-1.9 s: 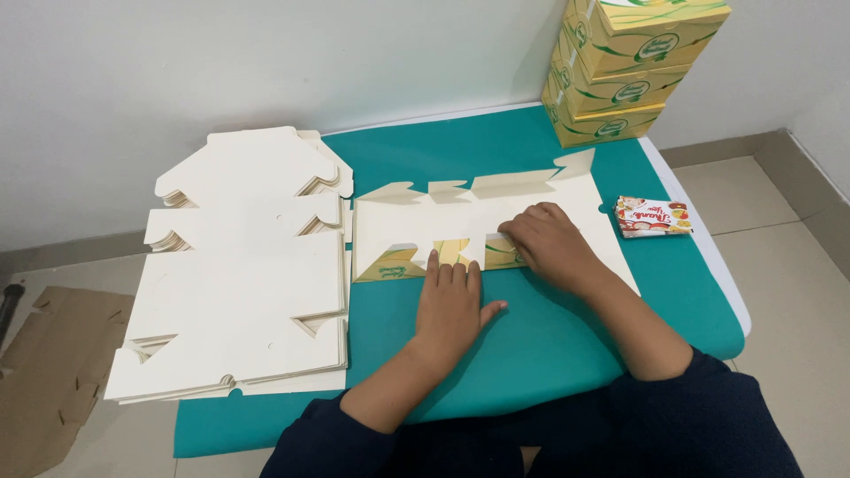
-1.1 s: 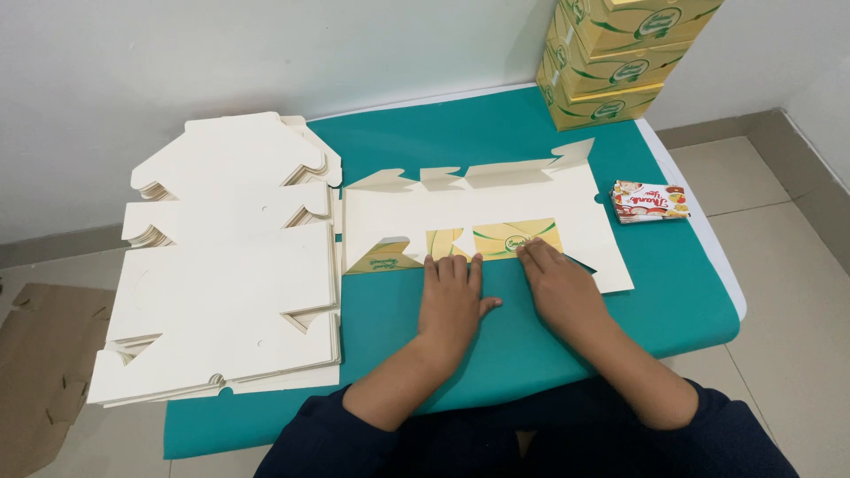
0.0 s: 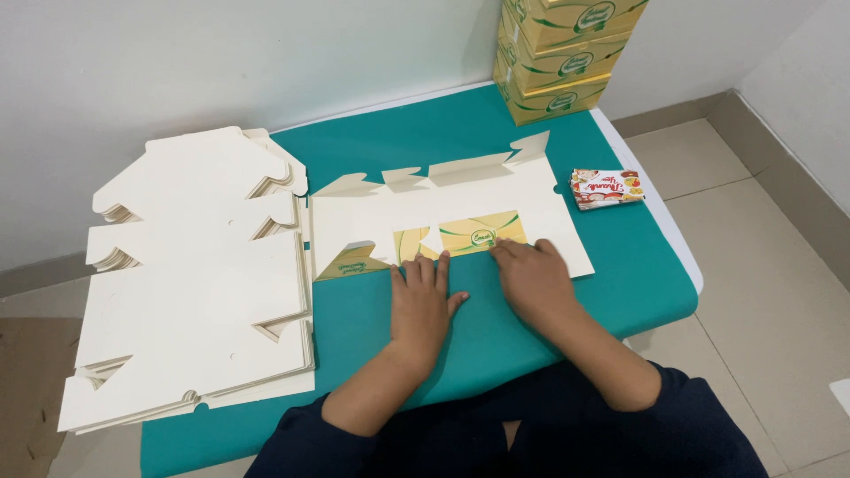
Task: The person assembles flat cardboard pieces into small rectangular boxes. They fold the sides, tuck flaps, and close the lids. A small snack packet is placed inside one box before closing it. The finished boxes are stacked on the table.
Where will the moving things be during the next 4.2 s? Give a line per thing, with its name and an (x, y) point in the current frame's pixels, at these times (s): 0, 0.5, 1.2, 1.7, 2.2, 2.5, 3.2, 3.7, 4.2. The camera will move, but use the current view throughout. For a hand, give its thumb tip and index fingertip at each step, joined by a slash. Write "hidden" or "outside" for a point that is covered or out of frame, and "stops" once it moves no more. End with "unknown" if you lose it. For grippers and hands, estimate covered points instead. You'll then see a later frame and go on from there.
left hand: (469, 295)/(442, 256) (475, 287)/(449, 259) (515, 270)/(517, 248) (516, 270)/(518, 249) (520, 270)/(528, 241) (520, 272)/(528, 241) (489, 232)/(486, 201) (491, 231)/(493, 223) (493, 235)/(499, 221)
right hand: (504, 262)/(493, 253) (524, 256)/(507, 251) (599, 274)/(572, 236) (563, 239)/(574, 223) (559, 236)/(574, 215) (564, 236)/(561, 225) (573, 239)/(587, 212) (546, 233)/(548, 210) (536, 230)/(533, 202)

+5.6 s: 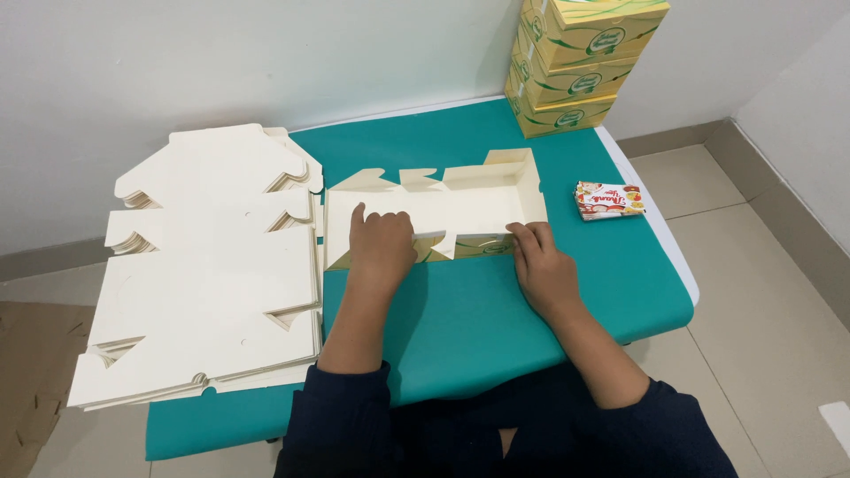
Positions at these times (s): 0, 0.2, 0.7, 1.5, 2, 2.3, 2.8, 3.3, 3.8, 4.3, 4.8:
yellow cardboard snack box: (438, 210) (437, 211) (444, 195) (452, 191) (441, 185) (426, 166) (427, 160) (448, 161) (457, 164) stops
left hand: (402, 248)/(399, 240) (425, 249)/(428, 244) (474, 228)/(470, 226) (497, 236)/(489, 235) (462, 241)/(462, 238) (413, 209)/(415, 208) (466, 235)/(433, 197) (416, 231)/(415, 218) (421, 230)/(421, 217) stops
right hand: (520, 241)/(511, 232) (519, 239)/(510, 230) (517, 240)/(508, 229) (517, 241)/(509, 232) (555, 205)/(544, 187) (500, 155)/(488, 152) (462, 204)/(456, 188) (446, 216)/(440, 204) (449, 213)/(450, 201) (448, 214)/(449, 198) (441, 218)/(436, 207)

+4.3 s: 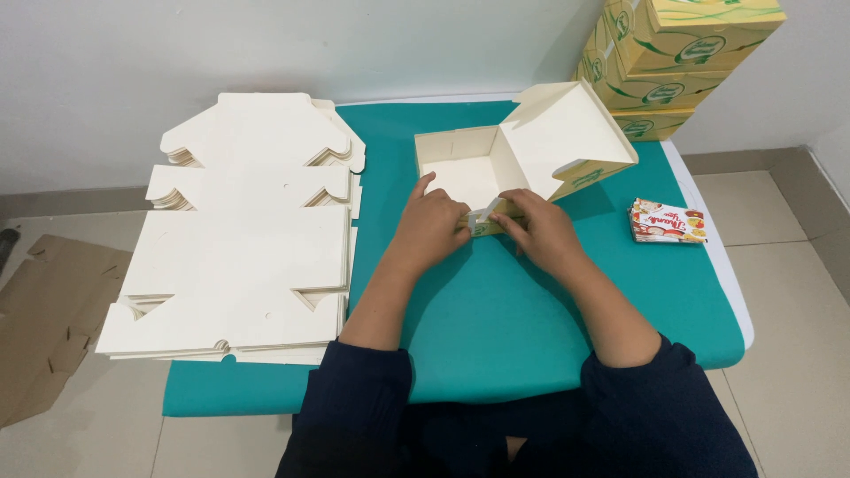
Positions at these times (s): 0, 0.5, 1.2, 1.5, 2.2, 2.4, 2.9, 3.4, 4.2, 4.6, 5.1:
yellow cardboard snack box: (514, 165) (512, 164) (510, 164) (511, 164) (512, 162) (512, 159) (508, 159) (502, 189) (489, 191) stops
left hand: (467, 230)/(465, 215) (467, 227)/(464, 218) (453, 207)/(444, 205) (461, 204)/(459, 207) (474, 215)/(472, 210) (481, 218)/(478, 213) (425, 156)/(434, 154) (481, 212)/(454, 162) (437, 199)/(441, 181) (441, 196)/(446, 175) (448, 193)/(452, 172)
right hand: (497, 216)/(500, 200) (490, 220)/(485, 207) (489, 225)/(487, 219) (489, 223)/(487, 219) (490, 226)/(489, 222) (493, 223)/(487, 219) (503, 218)/(494, 214) (543, 202)/(548, 225) (650, 220)/(641, 195) (667, 258)/(670, 193) (673, 246)/(666, 231)

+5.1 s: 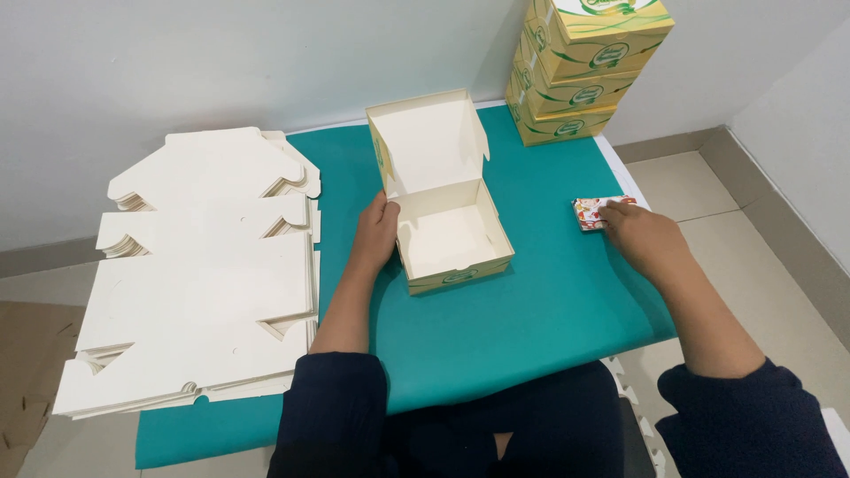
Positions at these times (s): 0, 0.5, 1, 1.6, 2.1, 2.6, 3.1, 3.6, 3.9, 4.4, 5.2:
yellow cardboard snack box: (440, 197) (437, 196) (434, 195) (434, 198) (428, 192) (436, 213) stops
thank-you card: (604, 211) (600, 181) (413, 247) stops
left hand: (396, 206)/(399, 185) (390, 203)/(400, 189) (389, 204)/(394, 183) (385, 192)/(390, 179) (347, 183)/(385, 165) (375, 199)/(369, 152) (392, 195)/(367, 150) (387, 193)/(378, 163) (380, 190)/(380, 159) (376, 189)/(378, 159) (379, 187)/(372, 159)
right hand: (609, 229)/(603, 217) (605, 189)/(616, 181) (453, 229)/(434, 219) (476, 172)/(491, 189) (503, 163)/(462, 151) (490, 177)/(470, 163) (487, 177)/(466, 158) (486, 185)/(463, 160) (487, 187)/(464, 160) (489, 188)/(464, 164) (489, 185)/(475, 151)

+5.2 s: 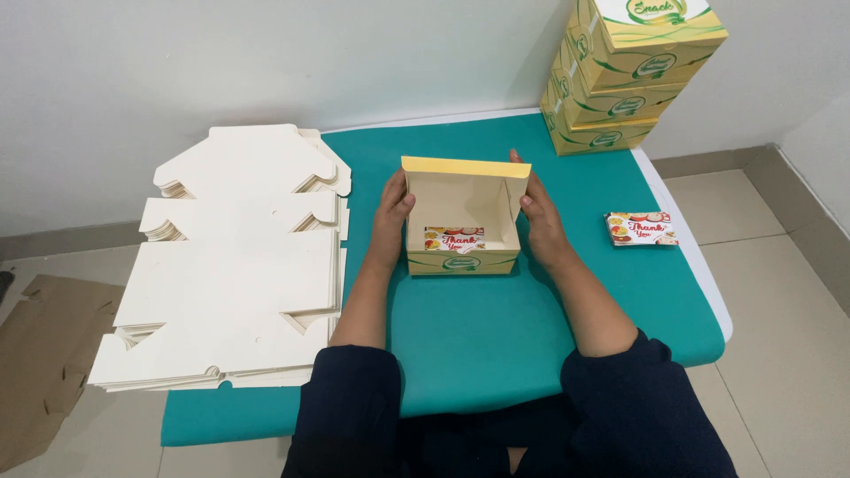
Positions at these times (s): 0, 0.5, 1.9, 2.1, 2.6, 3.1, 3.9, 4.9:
yellow cardboard snack box: (464, 216) (476, 208) (467, 183) (467, 182) (466, 179) (467, 181) (475, 167) outside
left hand: (415, 187)/(408, 159) (416, 210)/(420, 162) (424, 195)/(422, 192) (414, 187)/(404, 167) (428, 198)/(411, 163) (431, 201)/(413, 164) (442, 182)/(421, 158) (436, 205)/(442, 200)
right hand: (526, 192)/(513, 157) (529, 188)/(519, 155) (512, 190)/(516, 168) (518, 186)/(523, 159) (511, 190)/(516, 160) (507, 196)/(508, 156) (477, 208)/(460, 180) (714, 65)/outside

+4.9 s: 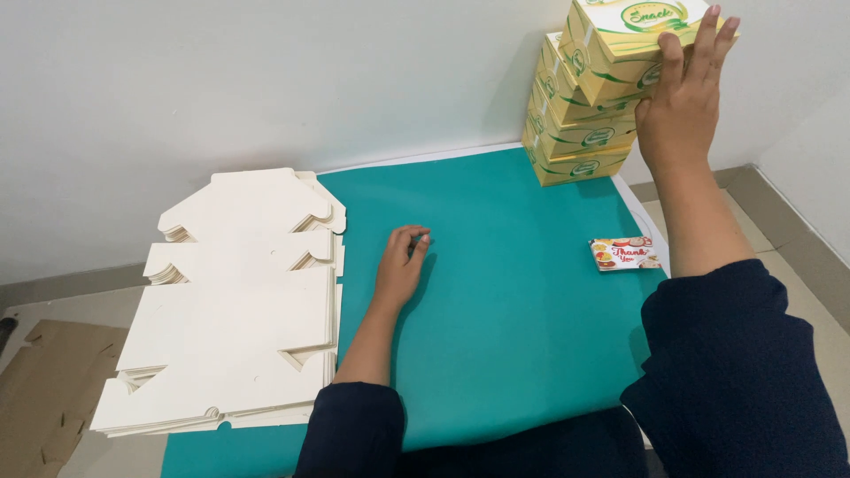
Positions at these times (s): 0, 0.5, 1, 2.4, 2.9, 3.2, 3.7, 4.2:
yellow cardboard snack box: (640, 46) (610, 14) (584, 102) stops
flat cardboard box blank: (230, 297) (230, 297) (230, 297) (223, 305) (218, 326) (376, 316) (459, 287) (462, 276)
left hand: (425, 237)/(430, 232) (427, 236)/(432, 232) (431, 242)/(433, 236) (134, 438)/(142, 407) (128, 454)/(143, 444) (314, 424)/(326, 412) (396, 351)/(400, 331) (492, 426)/(463, 356)
right hand: (667, 98)/(662, 43) (634, 83)/(639, 14) (633, 92)/(679, 4) (316, 404)/(302, 386) (335, 396)/(309, 386) (506, 377)/(482, 373) (564, 338)/(546, 321) (493, 377)/(475, 350)

